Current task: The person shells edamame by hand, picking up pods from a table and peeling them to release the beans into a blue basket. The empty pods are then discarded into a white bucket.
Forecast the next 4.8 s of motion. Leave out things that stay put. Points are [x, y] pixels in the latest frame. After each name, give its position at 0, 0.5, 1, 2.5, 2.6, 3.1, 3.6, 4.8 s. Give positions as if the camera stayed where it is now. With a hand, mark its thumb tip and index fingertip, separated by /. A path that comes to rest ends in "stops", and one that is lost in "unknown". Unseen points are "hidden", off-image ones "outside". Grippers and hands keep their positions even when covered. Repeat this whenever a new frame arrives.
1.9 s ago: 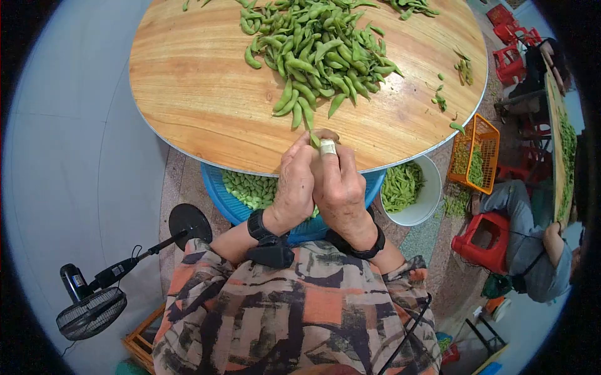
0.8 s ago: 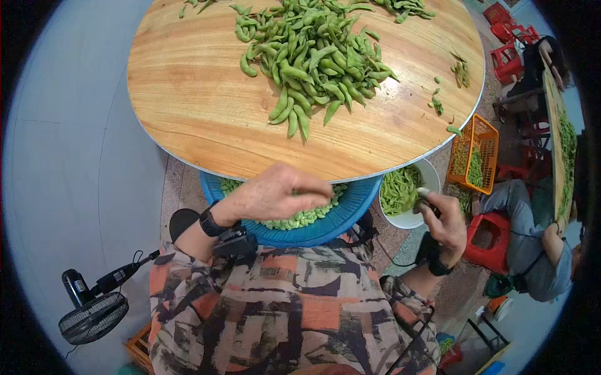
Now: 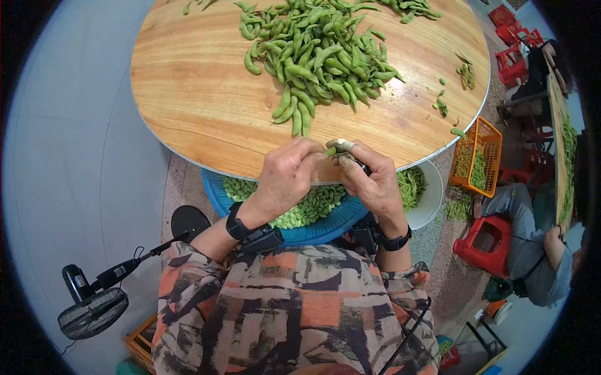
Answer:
green edamame pod: [331, 151] [329, 171] hidden hidden hidden hidden hidden hidden
green edamame pod: [297, 123] [297, 123] [297, 123] [302, 130] [311, 142] [321, 164] [321, 158] [304, 167]
left hand: [317, 153]/[319, 151] [330, 172]/[331, 180] [307, 178]/[314, 171] [296, 144]/[294, 138] [303, 155]/[304, 149] [309, 174]/[316, 167] [317, 162]/[324, 158] [314, 167]/[312, 175]
right hand: [342, 160]/[331, 149] [339, 172]/[332, 163] [316, 188]/[312, 169] [353, 156]/[347, 142] [333, 149]/[324, 138] [337, 159]/[320, 153] [335, 166]/[327, 159] [329, 166]/[323, 157]

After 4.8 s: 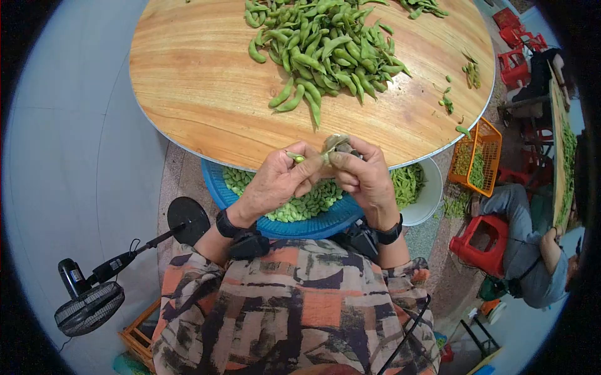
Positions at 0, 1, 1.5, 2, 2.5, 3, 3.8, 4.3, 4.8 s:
green edamame pod: [308, 158] [422, 189] hidden hidden hidden hidden hidden hidden hidden
green edamame pod: [315, 110] [315, 110] [335, 118] [334, 140] [330, 153] [321, 151] hidden hidden hidden
green edamame pod: [293, 101] [293, 101] [293, 101] [293, 101] [293, 101] [293, 101] [289, 103] [315, 134] [330, 149]
left hand: [318, 159]/[315, 167] [314, 184]/[320, 178] [325, 126]/[330, 115] [317, 149]/[319, 143] [329, 168]/[327, 160] [322, 155]/[334, 157] [293, 128]/[293, 118] [315, 150]/[309, 141] [321, 165]/[316, 149]
right hand: [333, 157]/[328, 148] [428, 199]/[425, 186] [371, 145]/[366, 129] [343, 147]/[330, 134] [341, 161]/[335, 150] [331, 165]/[330, 148] [437, 195]/[435, 180] [328, 153]/[316, 144] [336, 156]/[322, 151]

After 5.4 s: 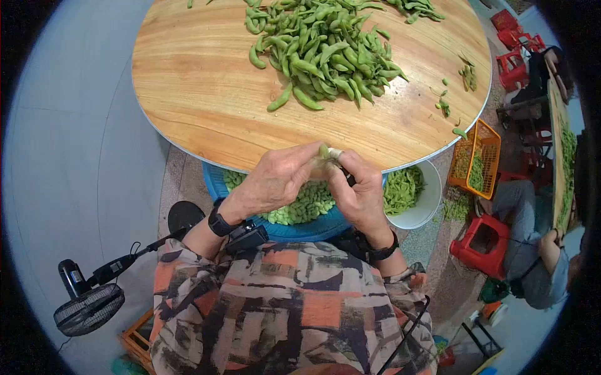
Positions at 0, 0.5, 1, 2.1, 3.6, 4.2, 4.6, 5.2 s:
green edamame pod: [324, 154] [320, 155] [329, 167] [325, 168] hidden hidden hidden hidden
green edamame pod: [282, 98] [282, 98] [282, 98] [282, 98] [291, 107] [311, 139] [312, 149] [313, 159]
left hand: [312, 164]/[322, 147] [312, 164]/[331, 148] [323, 174]/[326, 171] [315, 170]/[322, 162] [282, 108]/[281, 99] [303, 148]/[303, 142] [313, 164]/[312, 155] [303, 155]/[312, 163]
right hand: [331, 170]/[326, 156] [331, 166]/[330, 150] [344, 175]/[337, 159] [333, 178]/[331, 157] [398, 157]/[391, 141] [325, 141]/[314, 131] [329, 148]/[316, 149] [325, 160]/[322, 154]

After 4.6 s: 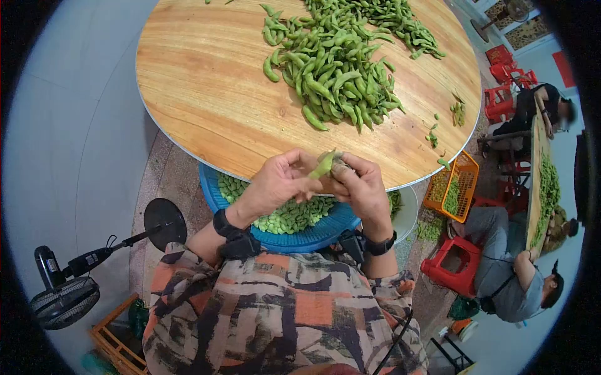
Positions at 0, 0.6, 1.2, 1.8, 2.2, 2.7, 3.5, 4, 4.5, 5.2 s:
green edamame pod: [322, 166] [319, 175] [334, 179] hidden hidden hidden hidden hidden hidden hidden
green edamame pod: [314, 119] [314, 119] [314, 119] [318, 123] [317, 146] [318, 168] [316, 160] [329, 166] [399, 212] hidden
left hand: [320, 179]/[319, 171] [311, 170]/[316, 178] [316, 198]/[332, 192] [307, 126]/[311, 117] [306, 159]/[306, 152] [299, 171]/[303, 161] [314, 160]/[327, 162] [320, 167]/[330, 173] [311, 219]/[320, 219] [318, 164]/[321, 162]
right hand: [335, 167]/[324, 167] [328, 177]/[325, 171] [350, 183]/[348, 171] [385, 186]/[380, 173] [320, 157]/[308, 153] [327, 167]/[315, 169] [318, 179]/[318, 168] [335, 176]/[329, 174] [407, 221]/[402, 209] [342, 161]/[332, 150]

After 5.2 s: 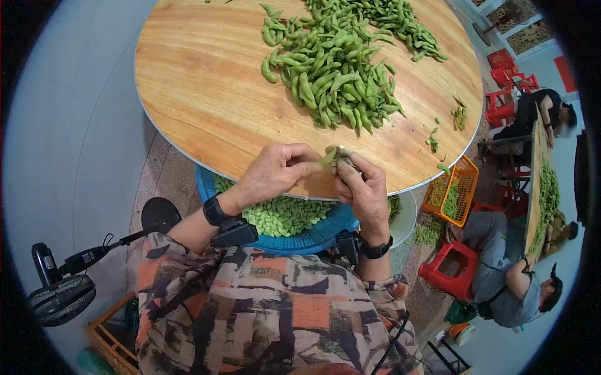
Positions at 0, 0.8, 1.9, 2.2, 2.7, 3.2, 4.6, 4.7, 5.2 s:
green edamame pod: [328, 158] [322, 177] [354, 185] hidden hidden hidden hidden hidden hidden
green edamame pod: [306, 91] [306, 91] [306, 91] [315, 112] [328, 150] [327, 165] [321, 171] [320, 169] [388, 205]
left hand: [316, 166]/[319, 164] [324, 193]/[324, 187] [306, 222]/[317, 224] [289, 108]/[308, 92] [320, 156]/[321, 146] [322, 174]/[315, 172] [315, 179]/[329, 172] [314, 177]/[331, 170] [306, 217]/[321, 213]
right hand: [340, 164]/[330, 152] [335, 176]/[325, 170] [366, 187]/[359, 180] [424, 216]/[424, 206] [352, 164]/[345, 150] [336, 167]/[325, 158] [328, 179]/[327, 166] [328, 180]/[328, 165] [399, 209]/[395, 200]

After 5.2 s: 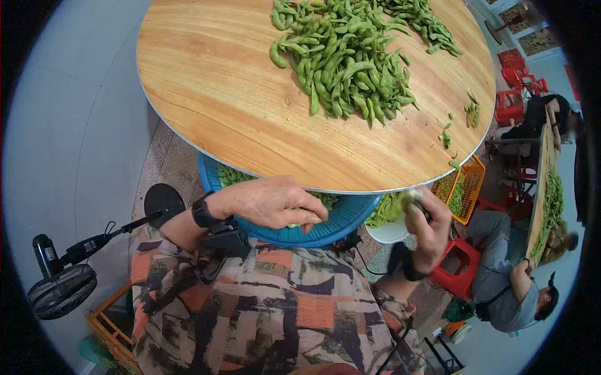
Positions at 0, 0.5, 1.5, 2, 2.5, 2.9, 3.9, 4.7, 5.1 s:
green edamame pod: [314, 100] [315, 118] [335, 168] [326, 165] [353, 186] hidden hidden hidden hidden
green edamame pod: [302, 73] [302, 73] [302, 73] [302, 73] [302, 73] [292, 85] [347, 159] [347, 160] [337, 155]
left hand: [314, 211]/[330, 207] [306, 122]/[318, 113] [336, 177]/[332, 180] [328, 164]/[338, 161] [327, 177]/[336, 162] [284, 92]/[296, 79] [327, 167]/[327, 162] [330, 153]/[335, 161] [328, 158]/[342, 148]
right hand: [410, 207]/[407, 196] [398, 188]/[397, 173] [343, 179]/[339, 165] [336, 182]/[334, 168] [356, 173]/[352, 161] [434, 208]/[434, 199] [345, 170]/[336, 161] [347, 167]/[349, 157] [336, 167]/[340, 147]

